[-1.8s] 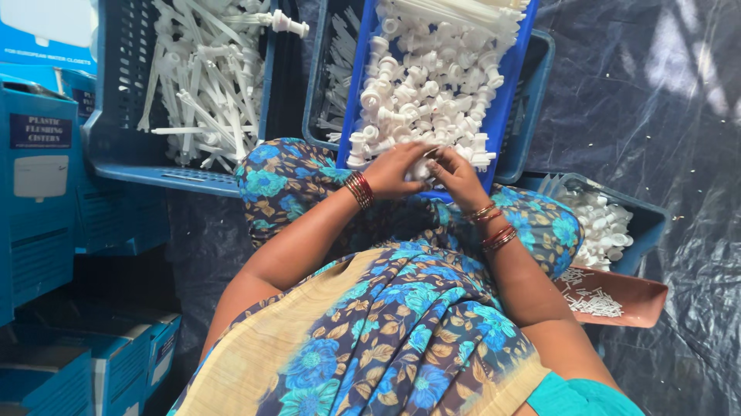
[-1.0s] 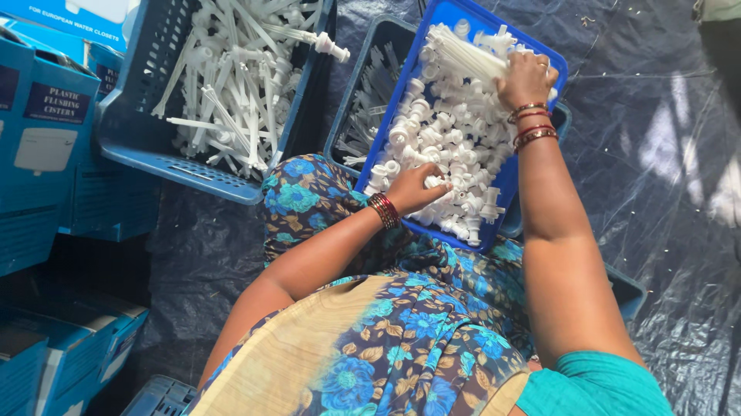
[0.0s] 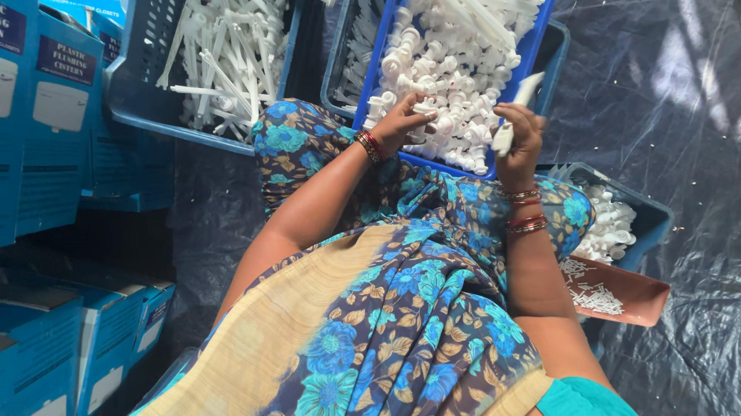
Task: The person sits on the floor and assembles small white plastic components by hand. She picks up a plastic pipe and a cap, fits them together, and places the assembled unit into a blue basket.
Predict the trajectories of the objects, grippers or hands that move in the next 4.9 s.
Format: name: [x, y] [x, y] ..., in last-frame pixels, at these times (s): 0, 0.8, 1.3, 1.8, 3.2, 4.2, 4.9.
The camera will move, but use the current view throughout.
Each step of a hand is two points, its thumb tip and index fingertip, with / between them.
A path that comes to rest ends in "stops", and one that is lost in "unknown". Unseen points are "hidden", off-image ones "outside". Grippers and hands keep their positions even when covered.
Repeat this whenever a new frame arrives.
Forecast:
long white plastic pipe: [516, 112] [489, 153] [483, 148] [486, 144] [491, 150] [463, 118] [432, 97]
white plastic threaded cap: [424, 110] [442, 120] [439, 116] [437, 125] [437, 131] [391, 111] [379, 106]
left hand: [435, 116]/[435, 102] [444, 133]/[447, 111] [445, 127]/[446, 104] [445, 137]/[446, 115] [437, 143]/[434, 121] [397, 106]/[398, 92] [375, 102]/[379, 102]
right hand: [496, 130]/[495, 110] [460, 136]/[461, 120] [455, 130]/[457, 114] [456, 136]/[454, 117] [453, 141]/[452, 121] [562, 162]/[569, 158] [531, 248]/[532, 260]

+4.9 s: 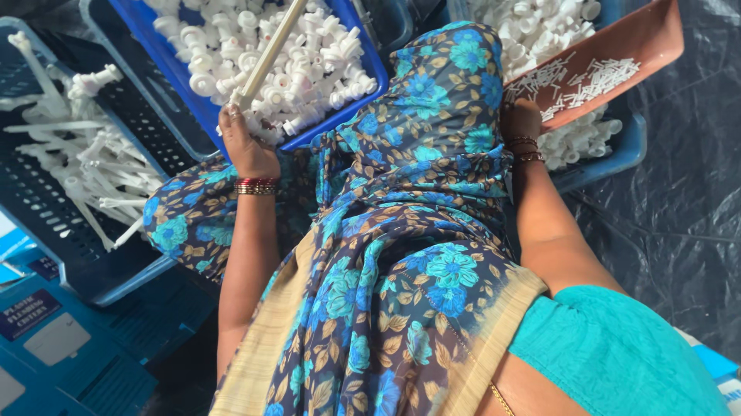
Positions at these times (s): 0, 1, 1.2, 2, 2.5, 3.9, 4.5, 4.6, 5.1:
long white plastic pipe: [273, 49] outside outside [326, 23] [298, 15] [342, 46] [356, 66] stops
white plastic threaded cap: [240, 106] [270, 85] [275, 84] [285, 84] [297, 97] [294, 89] [298, 94] stops
tiny white plastic pin: hidden hidden [317, 72] [302, 85] [304, 92] hidden hidden hidden hidden
left hand: [232, 107]/[237, 102] [260, 74]/[262, 62] [267, 75]/[274, 63] [281, 81]/[282, 66] [302, 100]/[279, 74] [283, 89]/[292, 76] [293, 93]/[295, 82] stops
right hand: [498, 88]/[508, 98] outside [318, 70]/[312, 60] [303, 87]/[300, 81] [308, 90]/[304, 86] [311, 105]/[296, 61] [312, 114]/[294, 79] [312, 113]/[296, 80] [317, 111]/[295, 81]

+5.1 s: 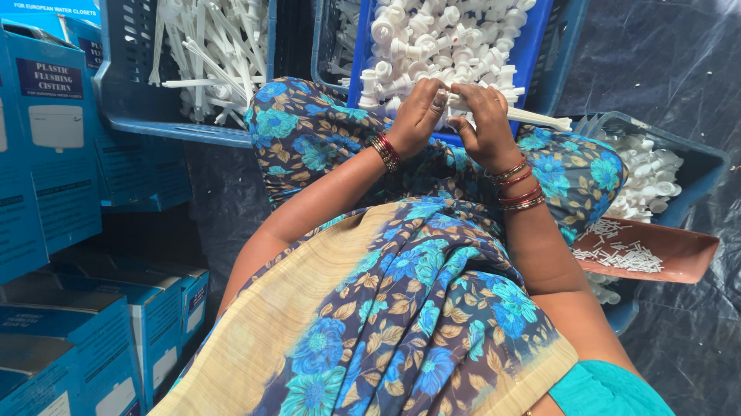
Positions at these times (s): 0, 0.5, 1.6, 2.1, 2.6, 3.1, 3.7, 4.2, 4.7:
long white plastic pipe: [509, 113] [507, 118] [518, 117] [516, 113] [199, 22] [221, 48] stops
white plastic threaded cap: [446, 99] [444, 103] [454, 108] [453, 105] [245, 24] hidden hidden hidden hidden
long white plastic pipe: hidden hidden hidden hidden hidden hidden [464, 2] [505, 34] [505, 69]
left hand: [444, 97]/[447, 91] [446, 101]/[443, 89] [453, 113]/[450, 97] [444, 98]/[442, 89] [295, 15]/[283, 9] [396, 28]/[410, 35] [408, 27]/[411, 38] [416, 104]/[440, 81] [432, 67]/[419, 62]
right hand: [449, 122]/[454, 88] [447, 121]/[455, 89] [458, 118]/[459, 91] [449, 114]/[456, 90] [471, 98]/[480, 82] [433, 55]/[440, 32] [469, 38]/[485, 12] [518, 86]/[507, 64] [483, 86]/[501, 70]

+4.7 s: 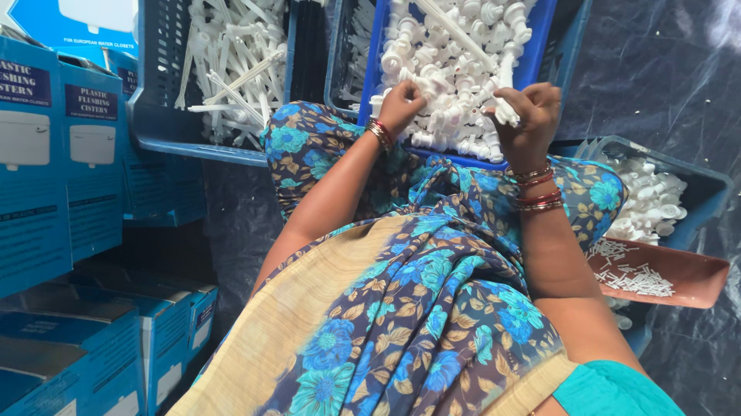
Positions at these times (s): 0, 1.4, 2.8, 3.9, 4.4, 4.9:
long white plastic pipe: [506, 92] [515, 75] [501, 74] [493, 121] [503, 115] [508, 111]
white plastic threaded cap: hidden hidden hidden [425, 104] [437, 103] [443, 101]
left hand: [437, 92]/[425, 88] [448, 79]/[460, 70] [444, 99]/[450, 78] [427, 97]/[436, 77] [444, 116]/[444, 90] [449, 113]/[453, 86]
right hand: [485, 108]/[502, 93] [494, 77]/[515, 60] [485, 78]/[501, 61] [451, 109]/[458, 90] [457, 112]/[460, 93] [459, 108]/[461, 91]

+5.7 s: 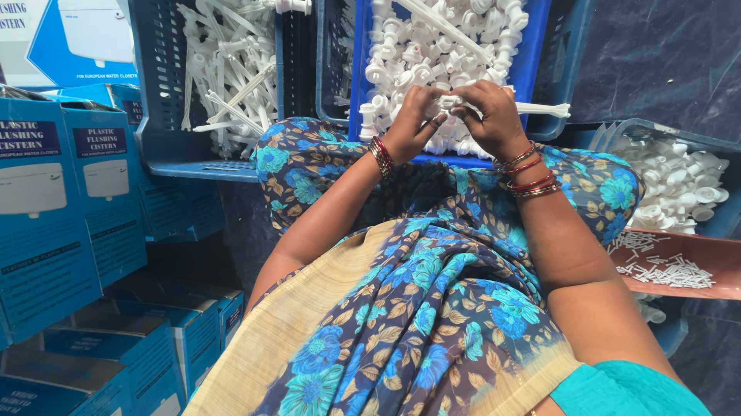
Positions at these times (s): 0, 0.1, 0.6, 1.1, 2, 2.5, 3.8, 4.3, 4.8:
long white plastic pipe: [506, 106] [504, 107] [506, 109] [503, 103] [512, 97] [517, 98] [522, 102] stops
left hand: [443, 117]/[443, 92] [442, 118]/[442, 93] [438, 126]/[435, 101] [445, 117]/[442, 94] [444, 118]/[441, 92] [435, 101]/[442, 98] stops

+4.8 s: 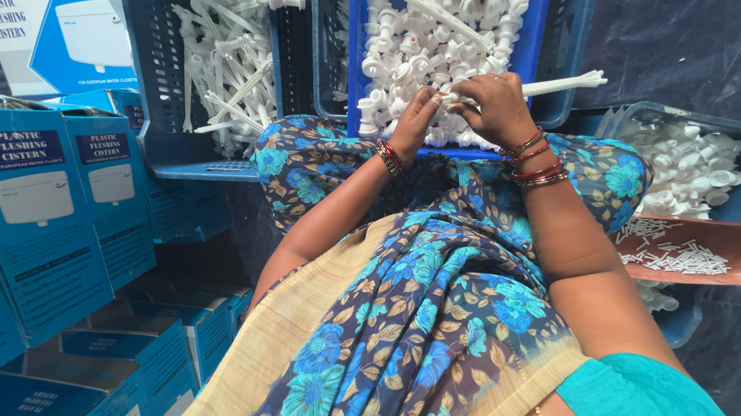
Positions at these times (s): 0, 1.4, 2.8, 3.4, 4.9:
long white plastic pipe: [527, 89] [527, 94] [528, 91] [528, 93] [478, 79]
white plastic threaded cap: [442, 102] [439, 102] [440, 106] [441, 103] [412, 100]
left hand: [441, 95]/[448, 97] [437, 90]/[446, 88] [438, 97]/[450, 97] [441, 94]/[453, 94] [413, 90]/[423, 106]
right hand: [453, 110]/[456, 95] [449, 109]/[453, 93] [449, 112]/[452, 100] [451, 110]/[452, 94] [663, 116]/[671, 124]

